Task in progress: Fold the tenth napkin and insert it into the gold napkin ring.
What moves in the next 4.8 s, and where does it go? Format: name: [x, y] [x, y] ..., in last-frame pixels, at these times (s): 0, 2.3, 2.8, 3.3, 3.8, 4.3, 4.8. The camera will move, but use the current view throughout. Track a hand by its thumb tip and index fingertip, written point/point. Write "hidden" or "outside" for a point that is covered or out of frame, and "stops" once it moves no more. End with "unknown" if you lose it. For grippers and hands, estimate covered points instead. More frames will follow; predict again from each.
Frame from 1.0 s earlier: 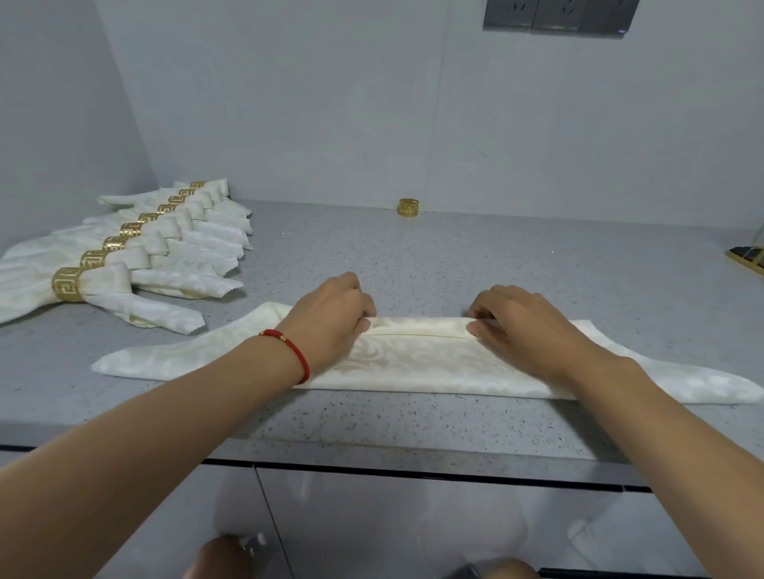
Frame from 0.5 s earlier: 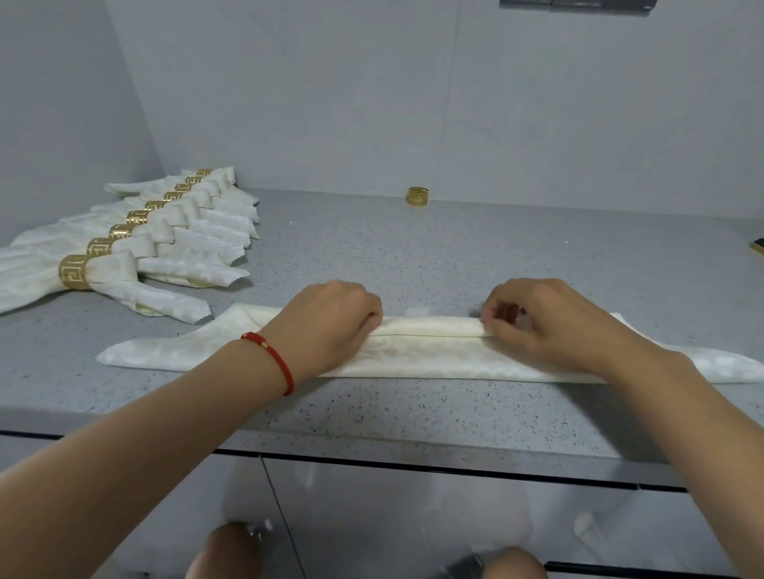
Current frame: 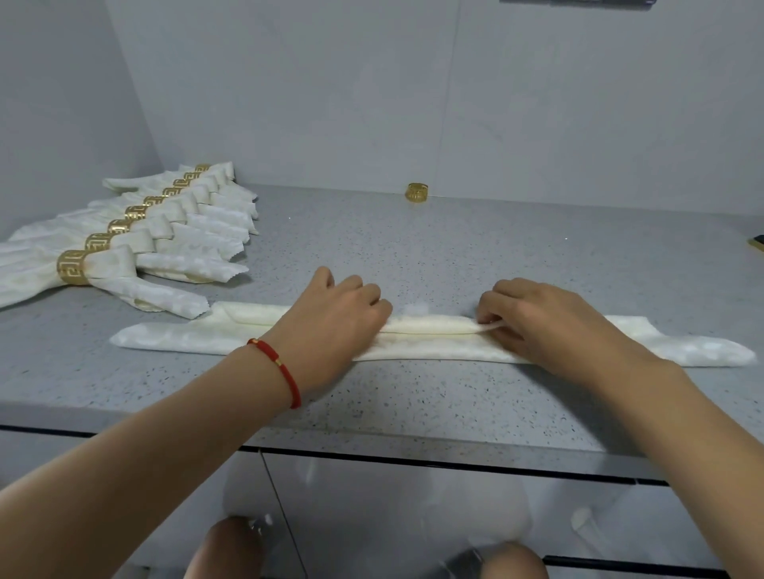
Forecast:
white cloth napkin: [430, 337] [365, 362] [396, 349] [385, 336] [381, 332] [379, 330] [369, 331]
left hand: [350, 331]/[377, 326] [326, 359]/[336, 347] [360, 346]/[338, 349] [348, 338]/[317, 326] [351, 339]/[320, 328] [350, 338]/[313, 323] [346, 333]/[321, 330]
right hand: [492, 328]/[485, 322] [349, 335]/[374, 292] [415, 302]/[411, 318] [406, 321]/[440, 314] [404, 317]/[403, 312] [405, 318]/[415, 328] [394, 323]/[412, 321]

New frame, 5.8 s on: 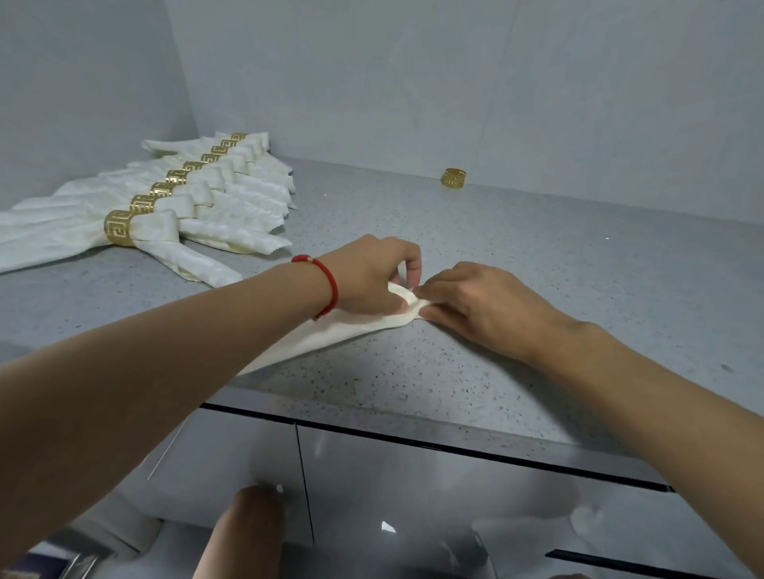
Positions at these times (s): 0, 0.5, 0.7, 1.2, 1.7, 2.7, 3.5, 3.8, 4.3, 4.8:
white cloth napkin: [412, 307] [417, 279] [417, 246] [391, 210] [385, 205] [391, 193] [398, 196] [407, 192] [409, 186] [424, 195]
gold napkin ring: [452, 178] [452, 178] [452, 178] [452, 178] [461, 178] [460, 193] [447, 203] [430, 191] [428, 183] [444, 195]
left hand: [408, 301]/[412, 290] [418, 284]/[406, 269] [404, 249]/[401, 241] [386, 212]/[376, 213] [375, 207]/[366, 207] [367, 211]/[359, 210] [376, 211]/[367, 211] [385, 218]/[379, 212] [386, 206]/[384, 206] [399, 202]/[398, 213]
right hand: [418, 312]/[414, 301] [420, 272]/[413, 262] [435, 228]/[427, 225] [465, 182]/[479, 179] [465, 173]/[466, 188] [464, 201]/[458, 190] [449, 218]/[452, 193] [431, 200]/[439, 186] [447, 174]/[431, 188] [442, 197]/[440, 213]

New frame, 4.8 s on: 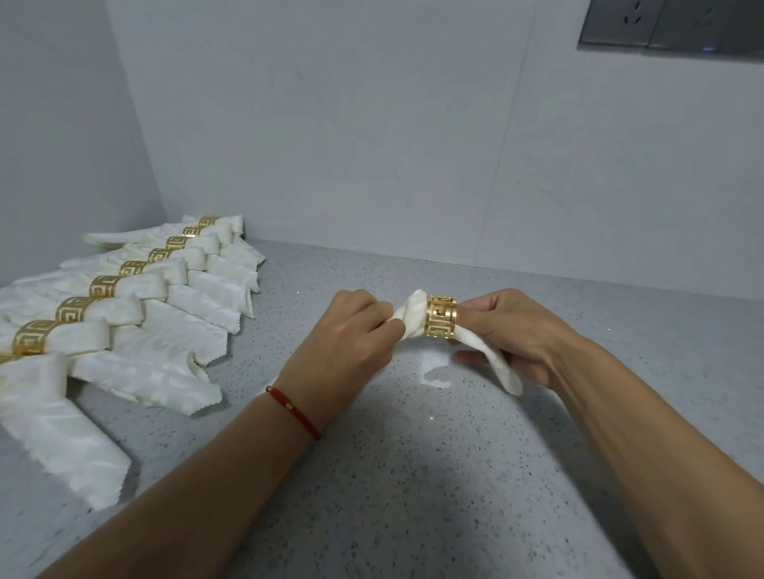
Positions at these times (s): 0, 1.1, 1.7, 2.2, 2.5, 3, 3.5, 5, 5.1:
white cloth napkin: [413, 315] [385, 338] [385, 337] [392, 338] [397, 327] [398, 322] [394, 356] [390, 358] [383, 352]
gold napkin ring: [441, 318] [407, 333] [406, 335] [397, 327] [394, 322] [399, 318] [394, 355] [390, 357] [382, 351]
left hand: [380, 323]/[378, 340] [424, 340]/[418, 325] [418, 347]/[411, 325] [411, 328]/[397, 313] [406, 330]/[391, 290] [398, 317]/[376, 273] [368, 360]/[373, 334] [367, 335]/[365, 309] [353, 329]/[350, 301]
right hand: [437, 324]/[437, 334] [407, 352]/[409, 341] [405, 340]/[399, 338] [410, 339]/[403, 330] [419, 335]/[412, 325] [423, 298]/[416, 309] [410, 326]/[419, 345] [398, 364]/[408, 337] [390, 356]/[399, 338]

